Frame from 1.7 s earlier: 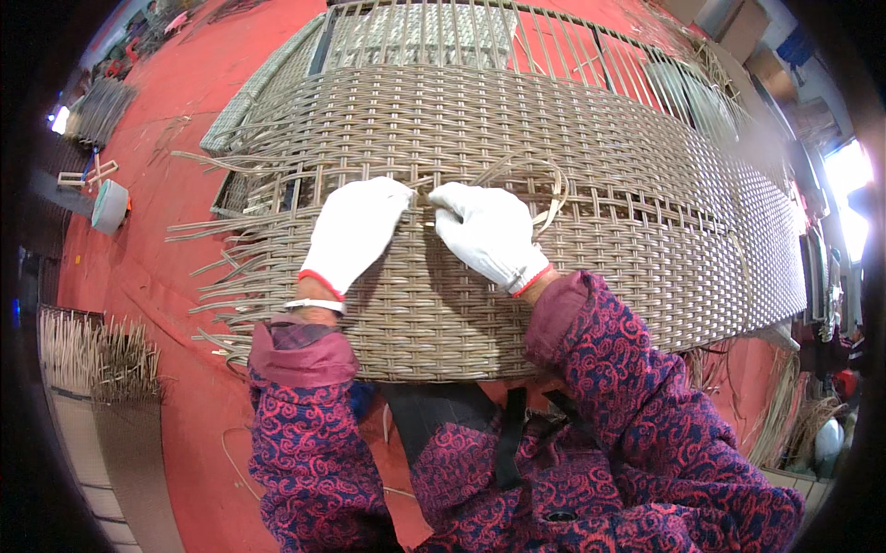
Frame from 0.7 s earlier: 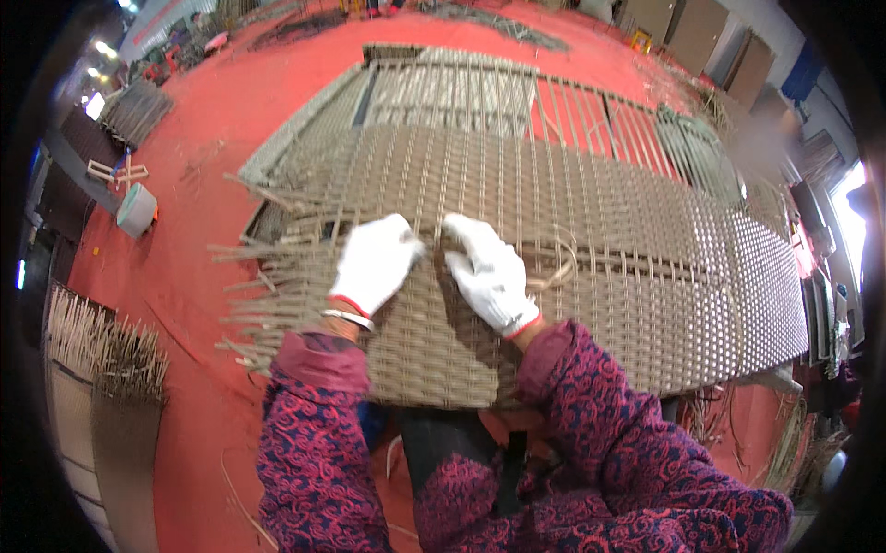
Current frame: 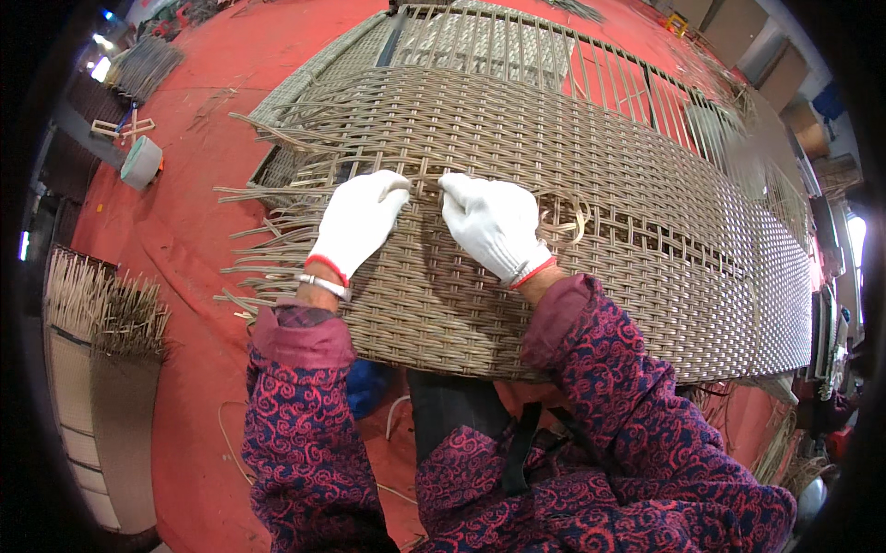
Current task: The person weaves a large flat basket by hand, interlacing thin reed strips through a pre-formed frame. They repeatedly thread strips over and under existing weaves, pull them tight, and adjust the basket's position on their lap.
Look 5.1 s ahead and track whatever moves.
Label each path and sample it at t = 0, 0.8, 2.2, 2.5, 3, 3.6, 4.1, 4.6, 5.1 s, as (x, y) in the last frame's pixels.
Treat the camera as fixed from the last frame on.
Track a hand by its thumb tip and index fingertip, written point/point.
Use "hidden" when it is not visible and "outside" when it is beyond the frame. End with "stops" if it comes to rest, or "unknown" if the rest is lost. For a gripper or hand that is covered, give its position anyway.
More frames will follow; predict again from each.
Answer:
thin tan reed strip: (573, 216) (559, 214) (560, 211) (562, 211) (569, 214) (565, 215) (548, 208) stops
left hand: (403, 197)/(407, 183) (415, 185)/(409, 183) (352, 182)/(355, 161) (368, 198)/(355, 196) (373, 196)/(372, 198) (355, 183)/(351, 191) (290, 191)/(292, 189) (338, 188)/(329, 177) (334, 175)/(344, 170)
right hand: (447, 195)/(451, 195) (430, 188)/(432, 192) (402, 184)/(399, 178) (398, 199)/(398, 192) (395, 203)/(397, 207) (397, 195)/(393, 163) (338, 191)/(329, 167) (343, 177)/(356, 176) (346, 183)/(345, 182)

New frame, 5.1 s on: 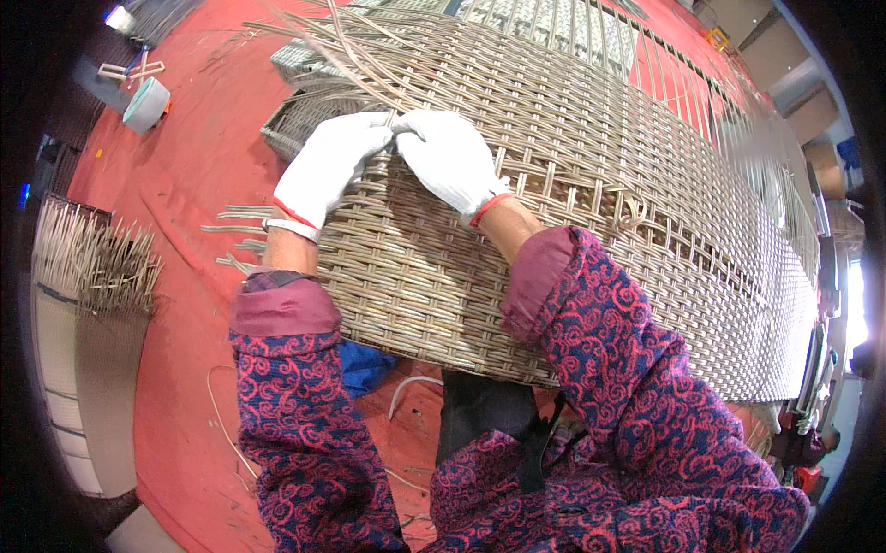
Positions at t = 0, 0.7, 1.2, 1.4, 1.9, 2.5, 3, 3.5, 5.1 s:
thin tan reed strip: (627, 210) (607, 205) (572, 194) (585, 187) (569, 201) (563, 201) (566, 188) (560, 198) (580, 205)
left hand: (385, 128)/(393, 124) (346, 127)/(346, 127) (335, 129)/(337, 124) (337, 120)/(335, 123) (280, 107)/(277, 110) (301, 146)/(309, 116) (317, 140)/(330, 123) (310, 153)/(323, 122) (303, 143)/(307, 125)
right hand: (397, 140)/(393, 138) (535, 283)/(537, 252) (587, 210)/(596, 211) (624, 202)/(611, 189) (605, 227)/(595, 207) (585, 214)/(588, 200) (584, 195)/(587, 191) (583, 210)/(586, 204) (568, 286)/(585, 243)

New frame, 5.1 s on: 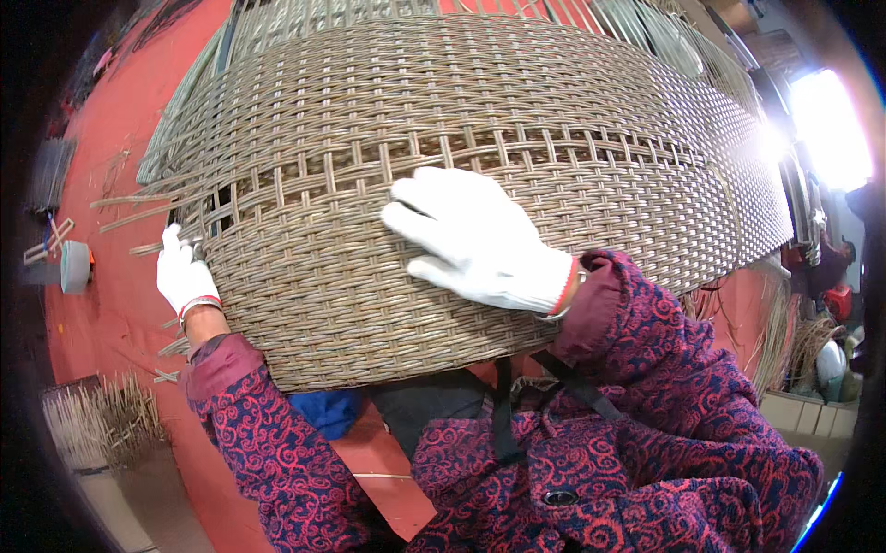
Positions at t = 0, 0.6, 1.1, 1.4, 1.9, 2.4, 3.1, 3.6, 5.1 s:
thin tan reed strip: (429, 160) (550, 146) (550, 146) (621, 149) (638, 153) (621, 156) (544, 144) (580, 146) (516, 151)
left hand: (182, 243)/(179, 226) (235, 187)/(222, 166) (592, 199)/(618, 164) (606, 172)/(612, 147) (628, 172)/(631, 159) (614, 170)/(618, 163) (611, 171)/(601, 163) (568, 218)/(577, 180) (552, 206)/(550, 177)
right hand: (414, 265)/(402, 215) (514, 265)/(527, 210) (660, 185)/(673, 159) (650, 178)/(657, 158) (647, 176)/(656, 158) (626, 177)/(630, 151) (621, 178)/(629, 148) (613, 190)/(624, 161) (542, 183)/(539, 152)

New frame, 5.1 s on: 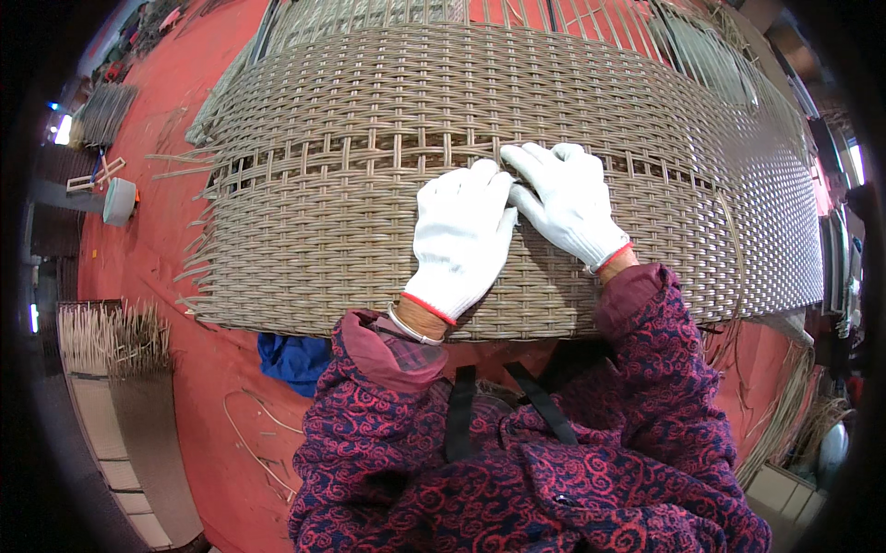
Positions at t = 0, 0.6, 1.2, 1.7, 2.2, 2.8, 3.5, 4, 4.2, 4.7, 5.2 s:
thin tan reed strip: (464, 152) (466, 149) (437, 159) (402, 158) (333, 158) (375, 163) (423, 191) (355, 164) (350, 166) hidden hidden
left hand: (510, 212)/(507, 182) (432, 171)/(426, 145) (398, 259)/(400, 236) (410, 261)/(410, 237) (349, 274)/(354, 257) (219, 194)/(223, 181) (210, 181)/(210, 179) (255, 203)/(251, 176) (313, 188)/(305, 162) (289, 190)/(282, 168) (262, 179)/(257, 169)
right hand: (507, 189)/(510, 157) (488, 185)/(488, 157) (458, 185)/(465, 162) (444, 185)/(438, 155) (442, 180)/(452, 154) (457, 188)/(461, 157) (451, 196)/(455, 158) (369, 212)/(366, 166) (360, 210)/(367, 164) (334, 211)/(358, 183) (425, 234)/(442, 199)

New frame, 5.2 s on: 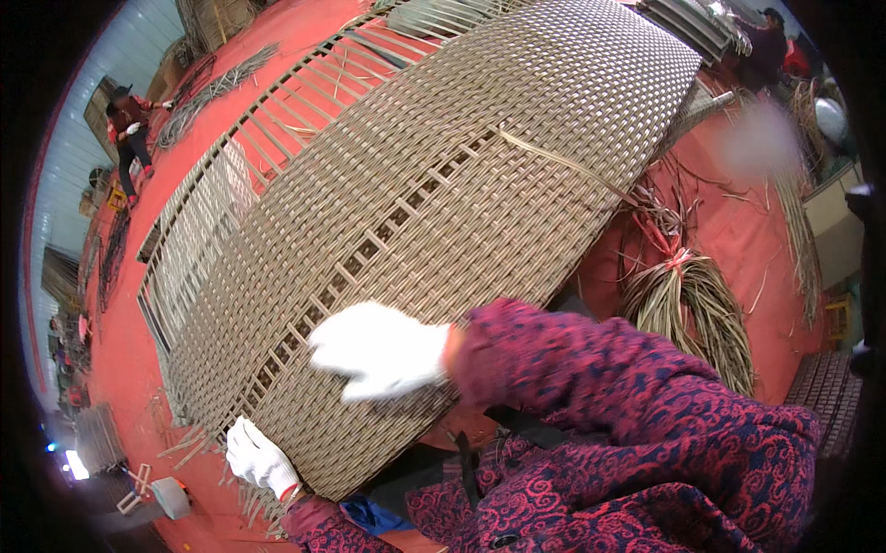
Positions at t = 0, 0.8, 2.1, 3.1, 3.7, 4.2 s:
thin tan reed strip: (581, 169) (685, 120) (606, 253) (599, 228) (582, 212) (576, 213)
left hand: (245, 425)/(237, 420) (589, 178)/(586, 143) (532, 266)/(544, 225) (455, 248)/(450, 241) (477, 169)/(469, 161) (485, 165)/(464, 162)
right hand: (347, 393)/(337, 362) (645, 129)/(604, 129) (579, 171)/(581, 169) (546, 142)/(537, 143) (500, 133)/(500, 132) (490, 137)/(492, 136)

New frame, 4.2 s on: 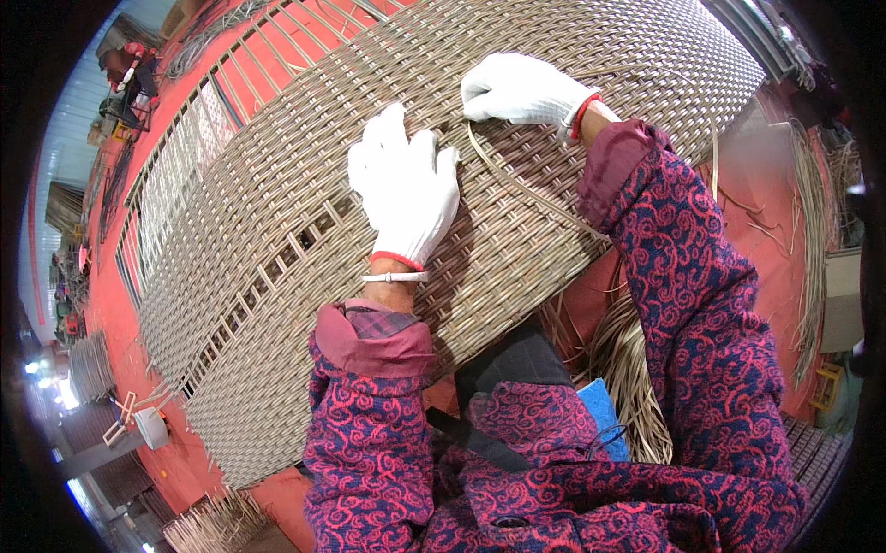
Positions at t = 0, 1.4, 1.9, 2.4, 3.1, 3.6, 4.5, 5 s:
thin tan reed strip: (568, 217) (528, 206) (518, 220) (541, 200) (525, 211) (643, 140) (669, 120) (566, 111)
left hand: (452, 148)/(430, 141) (418, 126)/(400, 122) (326, 203)/(312, 186) (403, 169)/(390, 166) (372, 159)/(367, 149) (325, 215)/(317, 197) (343, 187)/(337, 184) (292, 251)/(286, 236)
right hand: (466, 113)/(472, 110) (452, 105)/(453, 99) (376, 176)/(375, 166) (434, 133)/(456, 126) (407, 143)/(401, 126) (382, 170)/(392, 164) (370, 167)/(366, 142) (346, 207)/(363, 196)

